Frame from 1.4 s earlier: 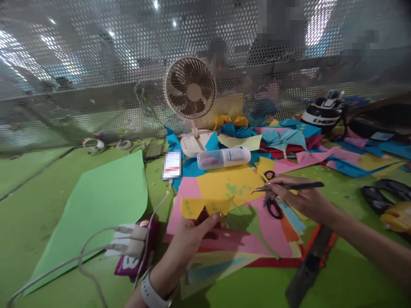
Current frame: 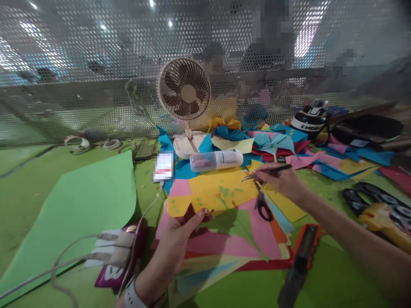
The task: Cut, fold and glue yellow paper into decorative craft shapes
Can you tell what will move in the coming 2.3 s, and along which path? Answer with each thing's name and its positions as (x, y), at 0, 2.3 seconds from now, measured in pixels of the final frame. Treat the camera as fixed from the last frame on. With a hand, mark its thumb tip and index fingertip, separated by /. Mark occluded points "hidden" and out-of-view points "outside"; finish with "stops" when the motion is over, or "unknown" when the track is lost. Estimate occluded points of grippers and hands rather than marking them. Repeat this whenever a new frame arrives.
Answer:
metal tweezers: (267, 172) (258, 201)
yellow hot glue gun: (382, 222) (257, 219)
right hand: (256, 176)/(252, 176) (248, 234)/(243, 229)

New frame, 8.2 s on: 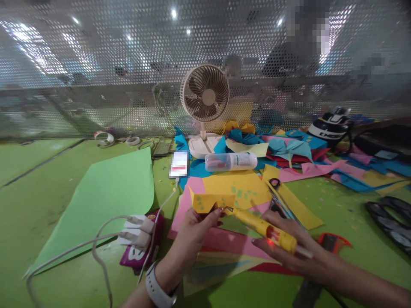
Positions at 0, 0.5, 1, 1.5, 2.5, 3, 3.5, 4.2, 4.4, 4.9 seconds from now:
yellow paper glasses cutout: (212, 201) (212, 199) (205, 194) (204, 191) (203, 190) (197, 187) (198, 188) (198, 186) stops
metal tweezers: (281, 206) (281, 206) (281, 206) (283, 204) (310, 192) (287, 198) (264, 197) (314, 201) (336, 222) (332, 240)
yellow hot glue gun: (268, 230) (352, 229) (408, 232) outside stops
left hand: (223, 211)/(222, 204) (222, 209)/(221, 203) (216, 203)/(213, 197) (212, 201)/(209, 195) (210, 199)/(210, 198) (205, 195)/(201, 193) (206, 195)/(203, 193) (206, 195)/(203, 194) (208, 193)/(204, 193) (209, 195)/(205, 192)
right hand: (260, 244)/(256, 232) (345, 235)/(345, 227) (407, 239)/(409, 233) (283, 207)/(291, 206) (305, 200)/(284, 193) (268, 191)/(257, 191) (249, 194)/(242, 189) (294, 192)/(290, 202) (306, 207)/(303, 220) (304, 232)/(291, 216)

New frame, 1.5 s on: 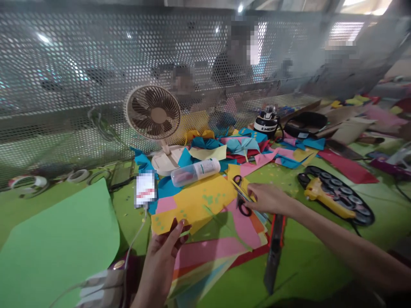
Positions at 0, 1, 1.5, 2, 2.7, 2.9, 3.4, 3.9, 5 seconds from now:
yellow paper glasses cutout: (171, 220) (174, 219) (166, 219) (168, 220) (166, 219) (167, 218) (168, 215) (161, 213) (164, 214)
metal tweezers: (247, 199) (259, 187) (246, 194) (229, 199) (265, 189) (280, 202) (280, 218) (267, 236) (246, 233)
left hand: (182, 226)/(179, 219) (180, 225)/(180, 222) (175, 221)/(172, 219) (177, 220)/(175, 218) (177, 220)/(174, 219) (178, 218)/(175, 218) (180, 219)/(176, 215) (169, 218)/(164, 218) (173, 221)/(168, 217)
right hand: (247, 203)/(252, 199) (256, 196)/(243, 193) (232, 195)/(225, 196) (217, 203)/(211, 199) (251, 188)/(251, 197) (261, 199)/(261, 209) (263, 220)/(252, 210) (256, 229)/(242, 231) (259, 247)/(254, 255)

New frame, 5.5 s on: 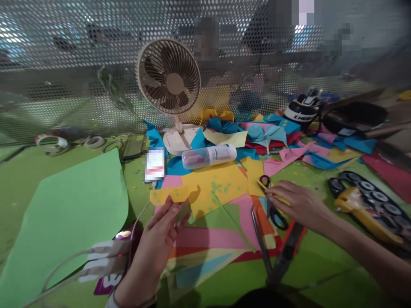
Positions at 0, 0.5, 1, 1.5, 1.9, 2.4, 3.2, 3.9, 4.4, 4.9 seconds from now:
black-handled scissors: (270, 204) (270, 204) (270, 204) (270, 204) (270, 204) (270, 204) (253, 185) (203, 122) hidden hidden
tiny paper piece: hidden hidden (230, 224) (228, 223) (223, 221) (215, 220) (207, 216) (206, 215) hidden hidden
thin yellow paper strip: (266, 188) (266, 188) (266, 188) (266, 188) (268, 190) (266, 185) (257, 192) (242, 203) stops
left hand: (181, 208)/(177, 199) (175, 227)/(175, 212) (232, 232)/(235, 235) (231, 228)/(233, 234) (224, 223)/(224, 226) (217, 222)/(218, 227) (205, 217)/(206, 221) (203, 217)/(204, 225) (205, 219)/(205, 229) (203, 217)/(204, 225)
right hand: (272, 196)/(266, 193) (241, 187)/(242, 190) (232, 227)/(234, 231) (232, 227)/(232, 228) (280, 193)/(271, 187) (281, 186)/(271, 187) (276, 190)/(246, 178) (202, 125)/(205, 120) unknown

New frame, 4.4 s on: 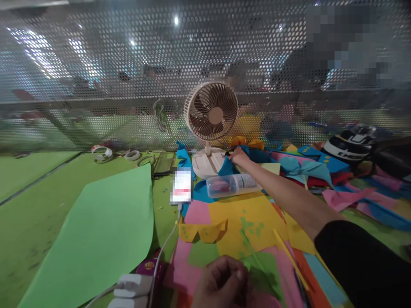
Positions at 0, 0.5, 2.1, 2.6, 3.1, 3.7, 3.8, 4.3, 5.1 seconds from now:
black-handled scissors: hidden hidden (236, 123) (298, 185) (303, 299) (303, 307) (303, 306) (304, 306) (302, 288)
tiny paper piece: hidden hidden (239, 258) (243, 256) (248, 263) (252, 270) (252, 271) (252, 272) (252, 268)
left hand: (247, 270)/(243, 282) (245, 266)/(242, 276) (239, 258)/(238, 267) (242, 260)/(240, 263) (244, 265)/(246, 269) (251, 274)/(253, 280) (252, 275)/(254, 282) (253, 278)/(255, 285) (250, 272)/(251, 275)

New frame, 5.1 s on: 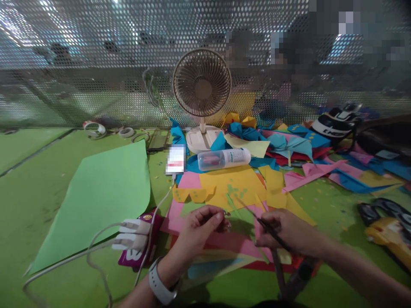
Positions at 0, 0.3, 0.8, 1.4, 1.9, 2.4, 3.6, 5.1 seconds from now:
black-handled scissors: (263, 224) (253, 205) (244, 206) (245, 209) (237, 228) (236, 228) (234, 229) (250, 244)
tiny paper piece: (227, 214) (230, 214) (230, 216) (219, 206) (208, 199) (208, 199) (207, 199) (233, 222)
left hand: (225, 215)/(227, 219) (227, 219)/(228, 218) (227, 221)/(232, 217) (218, 213)/(219, 211) (206, 209)/(206, 203) (206, 208)/(208, 205) (205, 208)/(206, 203) (230, 226)/(232, 225)
right hand: (257, 246)/(267, 239) (241, 227)/(246, 220) (231, 225)/(234, 221) (232, 230)/(238, 227) (229, 246)/(240, 246) (225, 247)/(241, 247) (220, 244)/(239, 245) (264, 261)/(257, 257)

